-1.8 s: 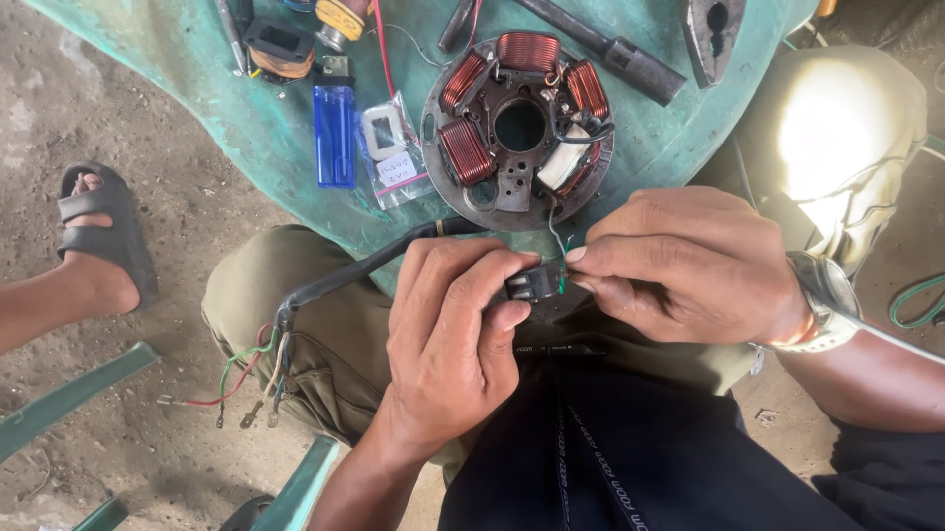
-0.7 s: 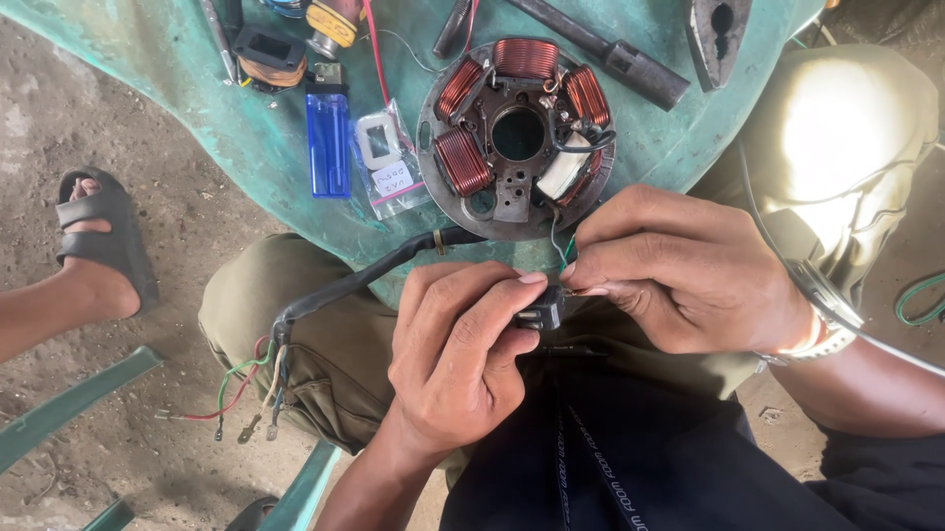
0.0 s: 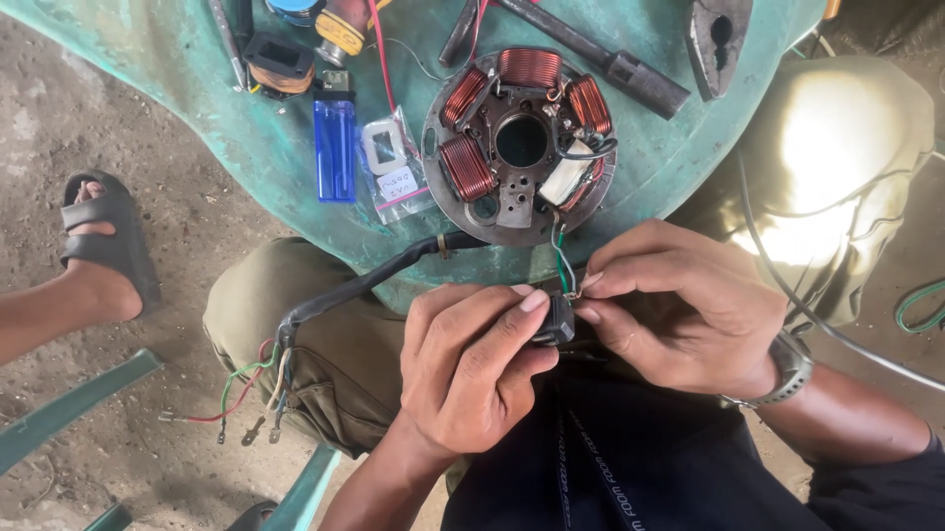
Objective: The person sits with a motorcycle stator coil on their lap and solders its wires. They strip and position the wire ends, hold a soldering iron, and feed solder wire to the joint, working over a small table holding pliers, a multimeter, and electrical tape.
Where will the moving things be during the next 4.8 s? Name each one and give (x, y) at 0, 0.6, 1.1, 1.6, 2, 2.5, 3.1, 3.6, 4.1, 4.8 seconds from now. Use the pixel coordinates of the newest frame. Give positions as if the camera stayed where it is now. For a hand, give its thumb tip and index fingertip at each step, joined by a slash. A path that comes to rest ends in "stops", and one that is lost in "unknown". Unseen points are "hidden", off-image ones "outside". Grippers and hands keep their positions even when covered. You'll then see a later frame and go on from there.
left hand: (545, 346)/(536, 304) (548, 349)/(539, 302) (544, 349)/(542, 298) (541, 345)/(544, 297) (544, 332)/(545, 299) (531, 339)/(536, 295) (529, 330)/(538, 291) (535, 331)/(539, 290) (534, 320)/(532, 282) (533, 333)/(541, 294)
right hand: (585, 309)/(593, 279) (585, 307)/(592, 278) (586, 310)/(588, 282) (581, 310)/(584, 289) (594, 307)/(589, 284) (596, 307)/(578, 285) (596, 295)/(575, 278) (600, 292)/(575, 276) (596, 272)/(579, 262) (582, 299)/(591, 249)

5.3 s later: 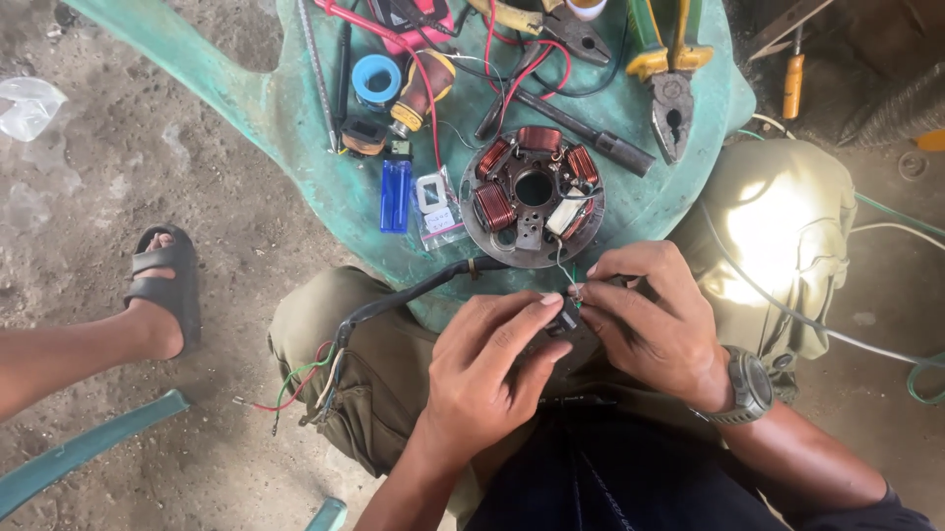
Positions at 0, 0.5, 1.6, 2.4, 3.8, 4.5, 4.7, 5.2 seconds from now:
small black pickup coil with green and white leads: (563, 316) (545, 307) (522, 309) stops
thin silver solder wire: (455, 131) (455, 131) (420, 36) (433, 76) (509, 166) (470, 19) (481, 28) (490, 64)
left hand: (562, 337)/(555, 305) (533, 323)/(531, 292) (515, 329)/(513, 301) (418, 106)/(416, 84) unknown
right hand: (582, 302)/(579, 287) (559, 316)/(571, 306) (474, 16)/(495, 74) (441, 84)/(421, 54) (629, 277)/(599, 234) (558, 144)/(537, 104) (559, 149)/(532, 117) (642, 165)/(606, 156)

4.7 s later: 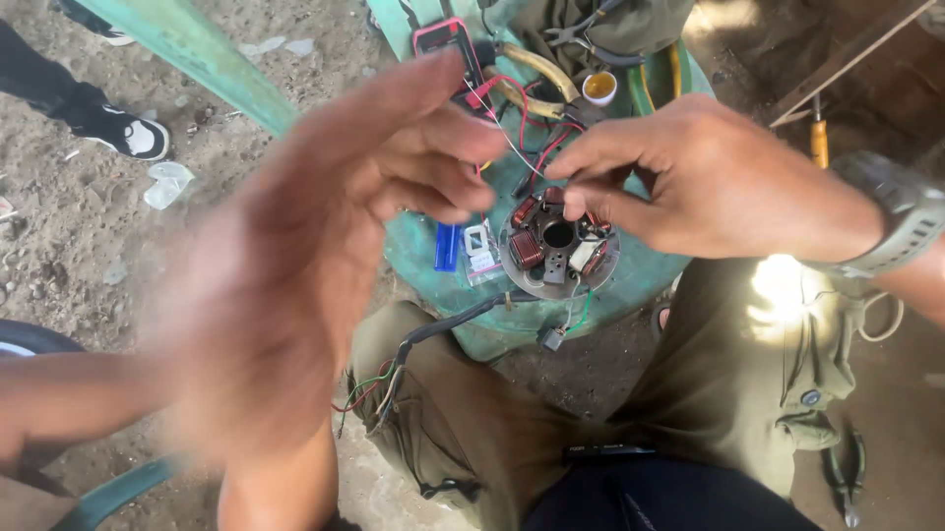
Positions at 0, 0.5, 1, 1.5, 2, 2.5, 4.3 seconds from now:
thin silver solder wire: (505, 134) (510, 154) (516, 176) (521, 197) (494, 281) (432, 266) hidden
white power cord: (892, 317) (892, 317) (892, 317) (892, 317) (892, 317) (892, 317) (942, 224)
left hand: (380, 185)/(446, 95) (431, 150)/(492, 125) (537, 199)/(589, 212) (517, 279)/(535, 289) (477, 250)/(501, 246) (469, 283)/(479, 270) (288, 323)/(321, 323)
right hand: (561, 209)/(541, 188) (638, 225)/(610, 218) (748, 191)/(744, 200) (569, 280)/(555, 225) (518, 319)/(523, 314) (506, 327)/(507, 331) outside

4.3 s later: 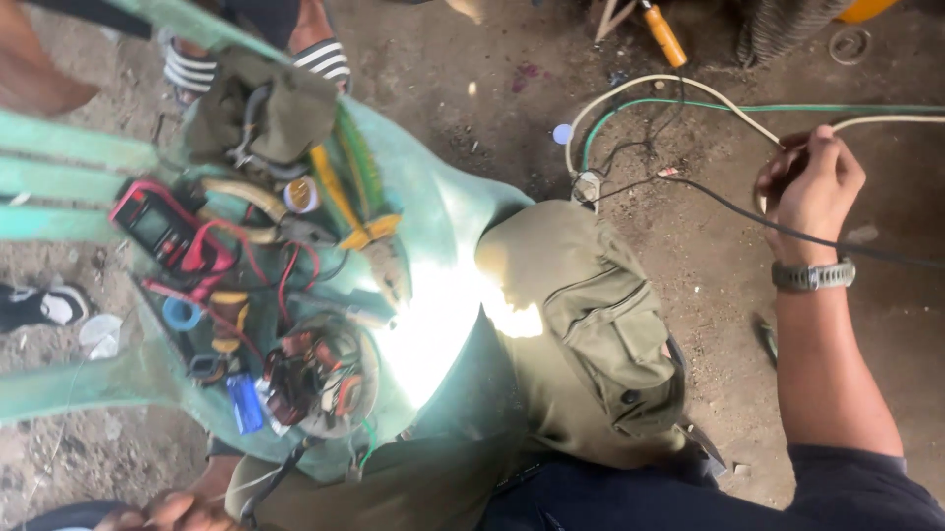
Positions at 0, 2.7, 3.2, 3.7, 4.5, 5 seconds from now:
small black pickup coil with green and white leads: (356, 478) (356, 478) (356, 478) (356, 478) (356, 478) outside
soldering iron with orange handle: (659, 25) hidden hidden hidden (356, 397) (365, 400)
white power cord: (797, 145) (819, 255) (819, 255) hidden hidden hidden
left hand: (127, 519)/(144, 523) (16, 530)/(31, 506) outside outside outside outside

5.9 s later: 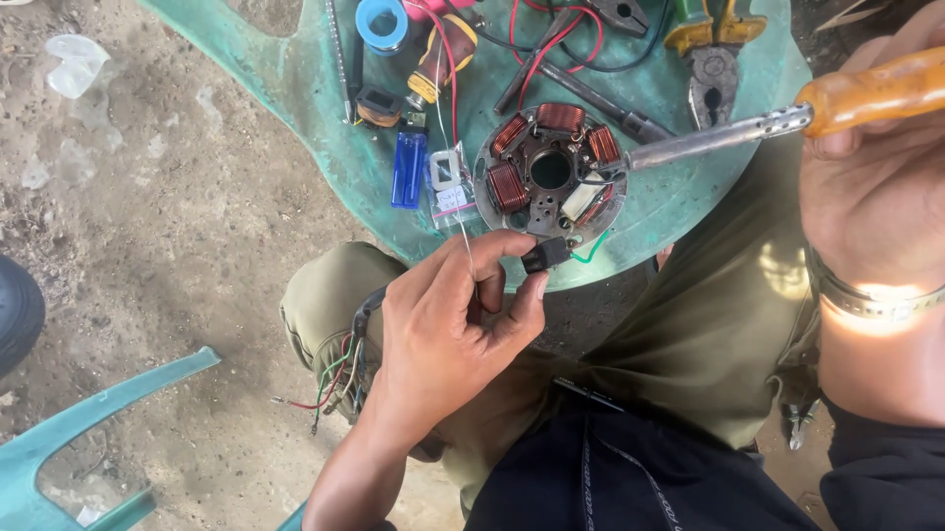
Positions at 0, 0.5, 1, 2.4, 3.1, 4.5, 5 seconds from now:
small black pickup coil with green and white leads: (546, 255) (541, 269) (552, 262) (592, 253) (583, 260) (586, 249) (587, 253)
thin silver solder wire: (452, 184) (481, 169) (501, 151) (527, 148) (514, 147) (514, 157) (513, 164)
soldering iron with orange handle: (812, 112) (813, 115) (815, 117) (850, 102) (859, 97) (858, 103) (848, 111)
left hand: (540, 272)/(526, 247) (523, 278)/(520, 257) (540, 273)/(535, 246) (576, 266)/(594, 218) (566, 271)/(590, 229) (564, 270)/(592, 219) (571, 272)/(591, 227)
right hand: outside/(898, 64) outside/(898, 67) outside/(900, 76) outside/(919, 64) outside/(922, 58) outside/(925, 72) outside/(921, 59)

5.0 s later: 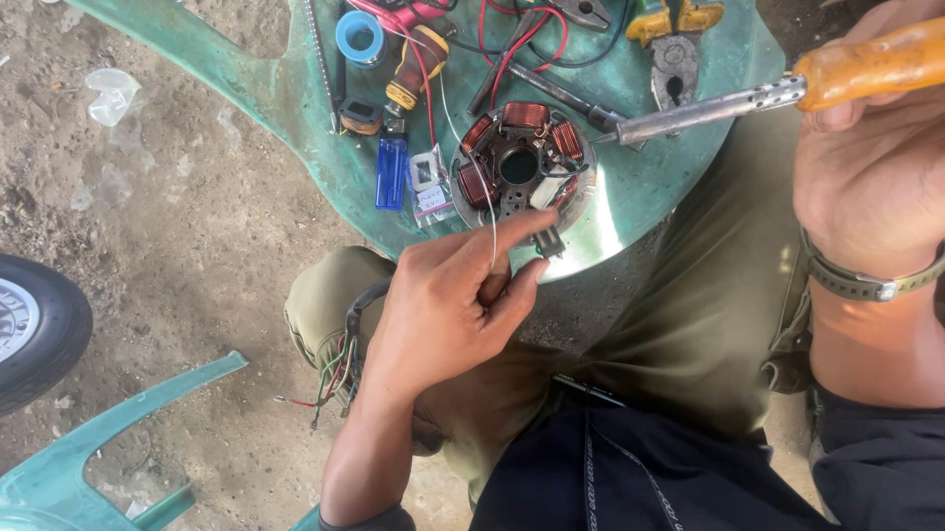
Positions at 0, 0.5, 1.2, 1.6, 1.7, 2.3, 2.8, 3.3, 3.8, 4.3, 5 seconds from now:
small black pickup coil with green and white leads: (548, 240) (530, 210) (539, 222) (532, 226) (532, 229) (531, 202) (521, 213) stops
thin silver solder wire: (472, 159) (461, 154) (464, 156) (464, 155) (464, 159) (458, 155) (457, 152) (344, 216) (326, 220) (340, 220) (358, 212)
soldering iron with orange handle: (806, 87) (799, 88) (792, 93) (792, 95) (791, 97) (790, 101) (788, 102) (766, 118) (722, 171) (695, 172) (687, 172)
left hand: (536, 259)/(549, 215) (518, 224)/(524, 176) (531, 248)/(532, 196) (524, 255)/(524, 203) (521, 256)/(520, 211) (519, 225)/(514, 193) (510, 240)/(504, 201) (456, 285)/(446, 266) (435, 263)/(418, 258) (451, 254)/(439, 247) (463, 248)/(448, 240)
right hand: (943, 58)/(877, 30) outside/(880, 38) outside/(879, 43) (944, 86)/(878, 46) (940, 90)/(875, 49) (944, 101)/(876, 54) (936, 105)/(868, 55) (909, 112)/(849, 63) (891, 106)/(826, 83) (834, 102)/(797, 85) (822, 99)/(795, 78)

